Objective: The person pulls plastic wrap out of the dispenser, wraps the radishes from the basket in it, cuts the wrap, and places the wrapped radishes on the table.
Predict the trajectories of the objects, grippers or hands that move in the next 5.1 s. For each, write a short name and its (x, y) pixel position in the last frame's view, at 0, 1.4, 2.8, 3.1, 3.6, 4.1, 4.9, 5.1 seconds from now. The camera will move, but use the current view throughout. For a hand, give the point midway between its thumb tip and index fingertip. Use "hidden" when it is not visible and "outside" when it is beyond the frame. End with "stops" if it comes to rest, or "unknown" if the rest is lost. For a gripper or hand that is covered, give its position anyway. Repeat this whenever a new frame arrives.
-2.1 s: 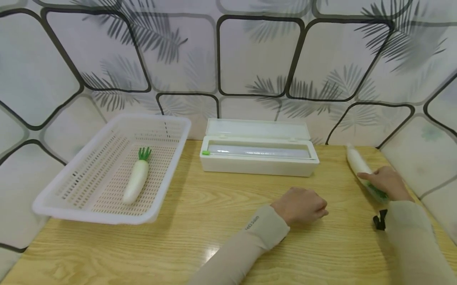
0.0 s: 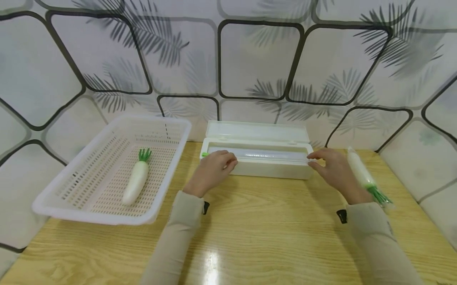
left hand: (236, 164) (220, 152) (219, 147) (219, 146) (217, 147) (218, 144) (217, 136) (217, 134)
right hand: (308, 160) (304, 153) (303, 145) (301, 146) (299, 148) (298, 145) (304, 140) (305, 139)

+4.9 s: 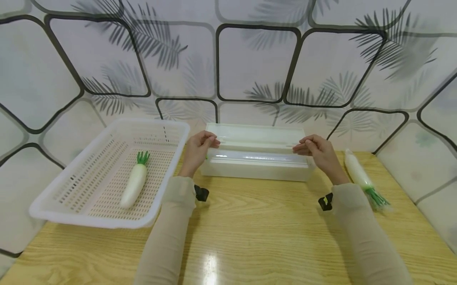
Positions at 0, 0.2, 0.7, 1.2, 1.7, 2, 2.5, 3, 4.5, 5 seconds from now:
clear plastic wrap sheet: (257, 151) (257, 150) (258, 148) (258, 143) (260, 140) (260, 138) (262, 136) (264, 133) (267, 130) (267, 142)
left hand: (215, 138) (216, 136) (215, 131) (214, 126) (212, 120) (212, 117) (210, 110) (208, 105) (205, 98) (201, 118)
right hand: (302, 142) (303, 141) (307, 136) (311, 131) (316, 125) (319, 121) (327, 116) (335, 110) (357, 105) (362, 128)

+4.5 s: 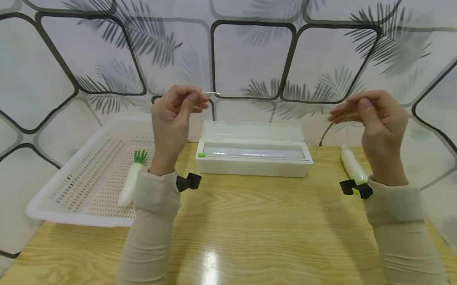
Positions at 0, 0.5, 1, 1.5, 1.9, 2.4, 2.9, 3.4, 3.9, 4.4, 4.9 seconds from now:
clear plastic wrap sheet: (263, 127) (262, 139) (262, 161) (261, 186) (259, 196) (259, 201) (258, 204) (258, 205) (252, 207) stops
left hand: (200, 95) (196, 115) (199, 154) (209, 209) (212, 232) (209, 248) (207, 250) (210, 244) (205, 221) (175, 187) (149, 156)
right hand: (351, 101) (356, 124) (352, 159) (331, 200) (318, 228) (315, 243) (310, 243) (309, 243) (299, 222) (274, 199) (253, 188)

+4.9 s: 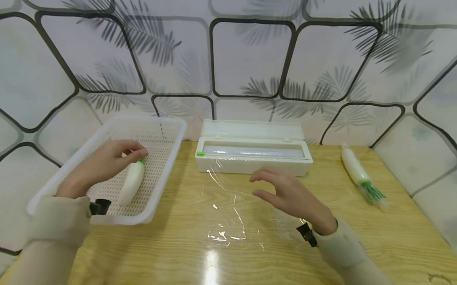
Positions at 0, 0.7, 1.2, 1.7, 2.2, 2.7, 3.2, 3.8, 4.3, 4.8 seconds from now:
white radish with green top: (133, 179) (133, 179) (133, 179) (132, 180) (128, 170) (132, 147) (142, 141) (165, 151) (183, 160) (199, 170)
left hand: (148, 155) (135, 158) (132, 168) (135, 181) (132, 174) (128, 152) (137, 147) (158, 156) (174, 168) (191, 175)
right hand: (252, 187) (224, 167) (205, 162) (199, 163) (201, 163) (206, 161) (213, 159) (214, 153) (218, 146) (219, 156)

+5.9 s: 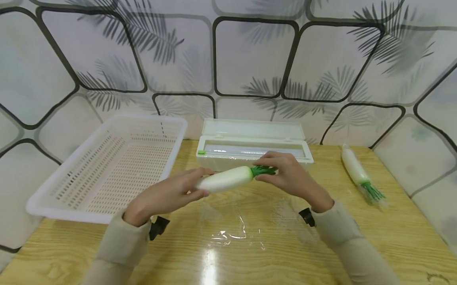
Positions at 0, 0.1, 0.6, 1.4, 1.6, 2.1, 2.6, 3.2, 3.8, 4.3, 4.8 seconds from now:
white radish with green top: (231, 178) (234, 178) (247, 183) (257, 200) (258, 206) (258, 207) (259, 207) (257, 204) stops
left hand: (212, 183) (213, 184) (224, 186) (232, 199) (233, 204) (235, 205) (235, 206) (234, 201) (234, 200) (233, 199) (226, 204)
right hand: (254, 173) (258, 172) (270, 179) (280, 201) (281, 207) (283, 208) (283, 207) (279, 206) (280, 206) (282, 204) (295, 208)

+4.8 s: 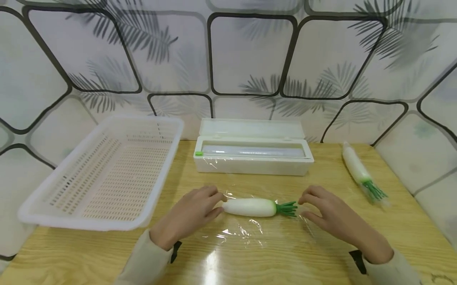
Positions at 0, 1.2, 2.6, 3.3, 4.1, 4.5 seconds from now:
left hand: (224, 207) (206, 231) (209, 197) (208, 203) (219, 194) (227, 204)
right hand: (295, 210) (308, 234) (304, 197) (298, 201) (294, 196) (283, 205)

